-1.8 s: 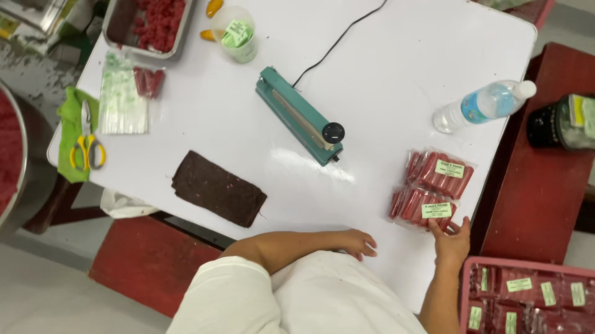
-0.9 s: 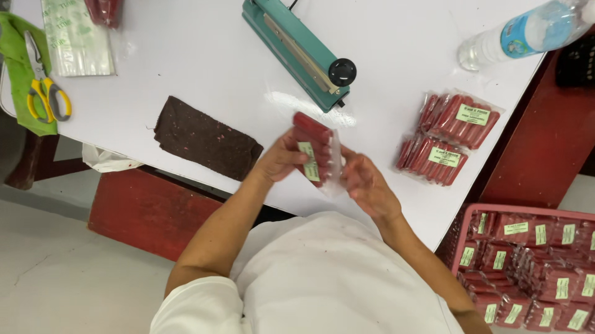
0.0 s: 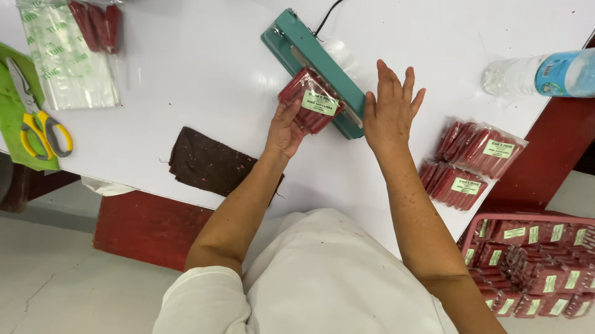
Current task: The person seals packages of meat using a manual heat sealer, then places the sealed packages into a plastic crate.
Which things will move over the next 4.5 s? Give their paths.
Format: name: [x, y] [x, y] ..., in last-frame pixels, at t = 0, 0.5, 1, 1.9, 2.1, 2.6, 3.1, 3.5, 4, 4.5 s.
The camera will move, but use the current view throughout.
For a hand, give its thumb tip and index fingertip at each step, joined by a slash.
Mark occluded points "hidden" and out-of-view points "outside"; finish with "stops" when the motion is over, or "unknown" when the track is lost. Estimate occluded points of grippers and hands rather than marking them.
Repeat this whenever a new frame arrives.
labeled pack of red sausages: [311, 100] [313, 102] [313, 101] [313, 100] [313, 101] [317, 131] [337, 176] [348, 176] stops
labeled pack of red sausages: [460, 186] [460, 186] [460, 186] [460, 186] [460, 186] [460, 186] [460, 186] [451, 177] [406, 220] [342, 156]
left hand: [300, 101]/[298, 90] [304, 102]/[302, 91] [304, 103]/[303, 94] [304, 101]/[304, 90] [304, 101]/[303, 88] [305, 136]/[308, 115] [330, 182]/[329, 168] [375, 213]/[375, 205] [399, 204]/[405, 194] [334, 151]/[342, 134]
right hand: [375, 95]/[382, 63] [378, 108]/[373, 69] [381, 105]/[376, 66] [381, 107]/[375, 66] [381, 107]/[374, 66] [392, 87]/[411, 61] [353, 185]/[368, 164] [450, 178]/[494, 179] [428, 235]/[430, 214] [430, 143]/[456, 118]

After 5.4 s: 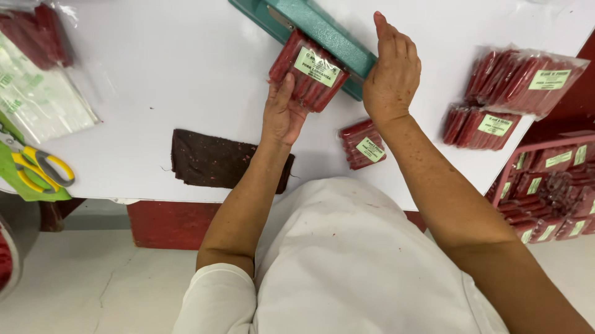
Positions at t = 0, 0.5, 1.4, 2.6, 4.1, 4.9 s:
labeled pack of red sausages: [309, 71] [311, 72] [322, 133] [365, 146] stops
labeled pack of red sausages: [489, 128] [489, 128] [489, 128] [466, 158] [310, 69] [311, 65]
teal manual heat sealer: [309, 35] [307, 30] hidden [345, 53] [304, 33] [309, 27]
left hand: [290, 76]/[288, 63] [292, 77]/[292, 62] [304, 143]/[306, 112] [393, 198]/[388, 185] [302, 71]/[298, 56] [302, 71]/[298, 56]

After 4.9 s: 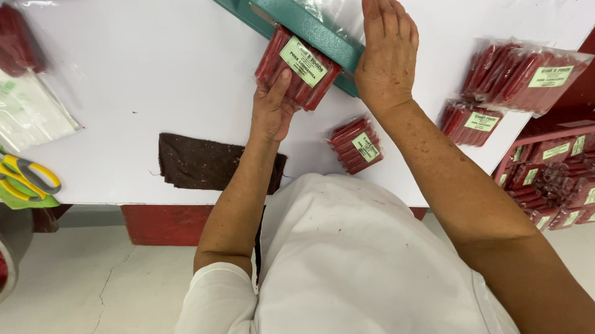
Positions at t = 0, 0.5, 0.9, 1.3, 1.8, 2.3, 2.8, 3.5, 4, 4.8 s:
labeled pack of red sausages: [298, 68] [297, 68] [299, 80] [331, 180] [355, 148] stops
labeled pack of red sausages: [475, 125] [475, 125] [475, 125] [475, 125] [461, 117] [434, 116] [415, 121] [413, 132] [474, 217] [319, 85]
teal manual heat sealer: [296, 26] [293, 22] [300, 39] [320, 58] stops
left hand: [289, 73]/[286, 55] [288, 71]/[285, 53] [291, 86]/[286, 61] [325, 179]/[321, 154] [348, 148]/[331, 148] [399, 189]/[393, 187] [407, 141]/[401, 144] [407, 143]/[404, 146] [448, 203]/[468, 185] [315, 92]/[310, 63]
right hand: [380, 53]/outside [380, 51]/outside [374, 38]/[375, 0] [336, 179]/[345, 142] [459, 124]/[506, 113] [442, 125]/[464, 122] [439, 130]/[449, 129] [455, 135]/[462, 128] [516, 265]/[515, 264] [415, 118]/[425, 67]

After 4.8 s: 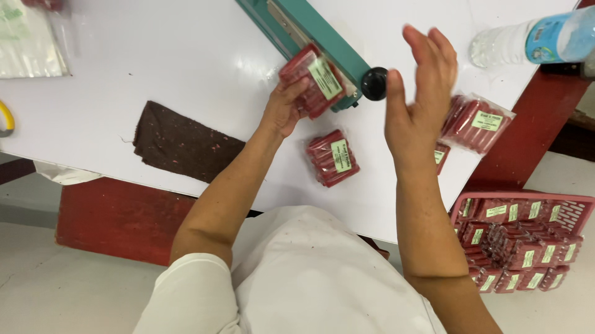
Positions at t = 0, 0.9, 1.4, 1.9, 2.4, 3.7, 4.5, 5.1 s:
labeled pack of red sausages: [313, 81] [295, 59] [297, 62] [295, 65] [303, 173] [338, 157] stops
labeled pack of red sausages: [439, 157] [439, 157] [439, 157] [439, 157] [439, 157] [396, 194] [299, 68] [301, 70]
teal manual heat sealer: [307, 42] [295, 31] [294, 26] [302, 41] [345, 75] [345, 75] [300, 30] [299, 32]
left hand: [309, 83]/[307, 67] [294, 60]/[297, 55] [294, 64]/[296, 59] [283, 62]/[285, 52] [301, 173]/[300, 152] [389, 185]/[400, 167] [288, 61]/[289, 52] [291, 53]/[294, 49]
right hand: [395, 72]/[405, 34] [371, 74]/[365, 25] [371, 73]/[361, 26] [370, 69]/[366, 27] [313, 169]/[319, 141] [415, 225]/[434, 212] [368, 50]/[373, 19] [378, 74]/[369, 25]

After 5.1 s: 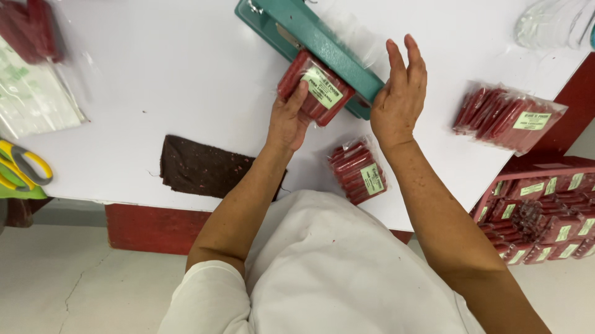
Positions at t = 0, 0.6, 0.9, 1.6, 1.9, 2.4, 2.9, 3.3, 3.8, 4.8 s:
labeled pack of red sausages: [316, 88] [318, 92] [318, 92] [329, 201] [350, 190] [351, 184] [357, 196] [361, 199] [349, 172] [354, 176]
left hand: [305, 83]/[307, 69] [308, 86]/[307, 73] [305, 85]/[304, 70] [321, 196]/[315, 173] [340, 191]/[333, 174] [332, 176]/[319, 160] [355, 164]/[347, 151] [365, 177]/[362, 163] [301, 150]/[293, 154] [298, 155]/[286, 146]
right hand: [402, 91]/[391, 44] [397, 83]/[390, 49] [394, 78]/[389, 45] [340, 199]/[345, 168] [356, 190]/[363, 167] [354, 171]/[360, 133] [374, 186]/[377, 152] [371, 177]/[360, 158] [359, 162]/[374, 146] [361, 163]/[360, 146]

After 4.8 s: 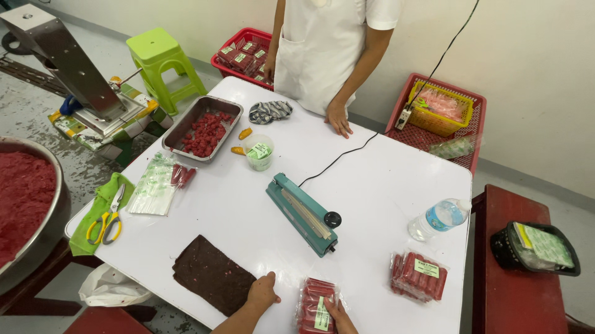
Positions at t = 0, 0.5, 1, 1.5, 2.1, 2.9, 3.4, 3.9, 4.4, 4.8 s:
right hand: [324, 296]/[328, 296] [357, 292]/[351, 302] [345, 295]/[339, 305] [345, 294]/[335, 302] [343, 296]/[328, 302] [342, 296]/[335, 302] stops

